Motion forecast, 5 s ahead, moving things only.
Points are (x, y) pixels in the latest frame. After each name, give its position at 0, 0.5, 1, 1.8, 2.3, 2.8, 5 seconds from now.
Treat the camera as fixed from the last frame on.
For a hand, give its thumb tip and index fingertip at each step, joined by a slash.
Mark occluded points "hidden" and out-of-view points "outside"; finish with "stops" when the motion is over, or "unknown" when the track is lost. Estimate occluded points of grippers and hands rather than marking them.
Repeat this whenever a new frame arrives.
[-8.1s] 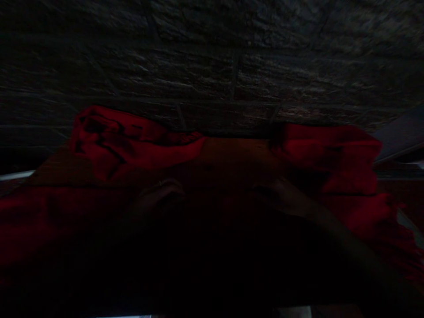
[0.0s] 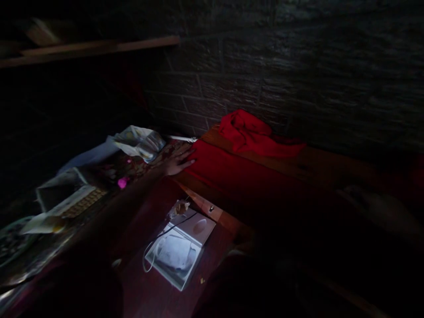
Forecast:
long red fringed scarf: (305, 212) (297, 206) (302, 216) (296, 207) (317, 211) (300, 206) (308, 214)
left hand: (194, 161)/(195, 150) (193, 164)/(190, 151) (251, 178)/(255, 158) (294, 204)/(312, 185) (314, 220)/(338, 200) (320, 220)/(339, 198) (420, 269)/outside

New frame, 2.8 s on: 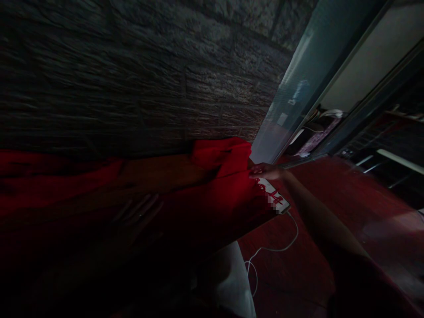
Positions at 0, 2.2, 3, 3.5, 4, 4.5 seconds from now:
long red fringed scarf: (149, 231) (162, 230) (210, 194) (217, 192) (224, 192) (220, 194)
left hand: (161, 234)/(164, 203) (215, 215)/(215, 186) (269, 170)/(261, 171) (268, 164)/(267, 163) (266, 163)/(264, 161) (265, 159)/(264, 158)
right hand: (250, 179)/(251, 176) (288, 184)/(282, 191) (293, 183)/(288, 183) (292, 179)/(290, 180) (292, 197)/(290, 193) (290, 184)/(287, 185)

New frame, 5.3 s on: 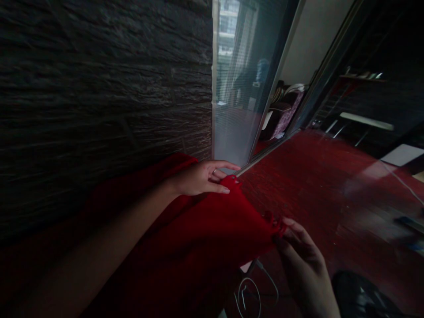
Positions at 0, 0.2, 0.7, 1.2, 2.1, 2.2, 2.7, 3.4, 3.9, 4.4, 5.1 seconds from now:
long red fringed scarf: (126, 287) (134, 291) (142, 293) (143, 296) (150, 298) (149, 299) (143, 304) (137, 310) (135, 304) (128, 302) outside
left hand: (231, 194)/(240, 171) (239, 200)/(251, 177) (244, 200)/(256, 178) (244, 209)/(261, 192) (246, 204)/(254, 205) (248, 204)/(252, 204) (248, 203)/(249, 199) (245, 193)/(247, 193) (229, 183)/(228, 188) (237, 192)/(232, 194) (238, 184)/(236, 186)
right hand: (278, 236)/(281, 219) (281, 241)/(279, 227) (264, 210)/(282, 187) (246, 210)/(243, 203) (251, 214)/(253, 206) (250, 211)/(252, 204) (253, 199)/(250, 195) (251, 195)/(247, 187) (259, 209)/(261, 211) unknown

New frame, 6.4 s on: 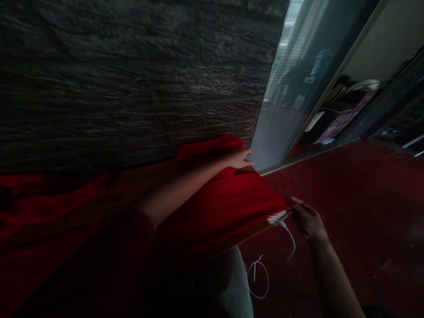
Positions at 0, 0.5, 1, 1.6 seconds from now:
long red fringed scarf: (139, 243) (128, 253) (121, 262) (123, 260)
left hand: (253, 165)/(252, 158) (181, 200)/(180, 205) stops

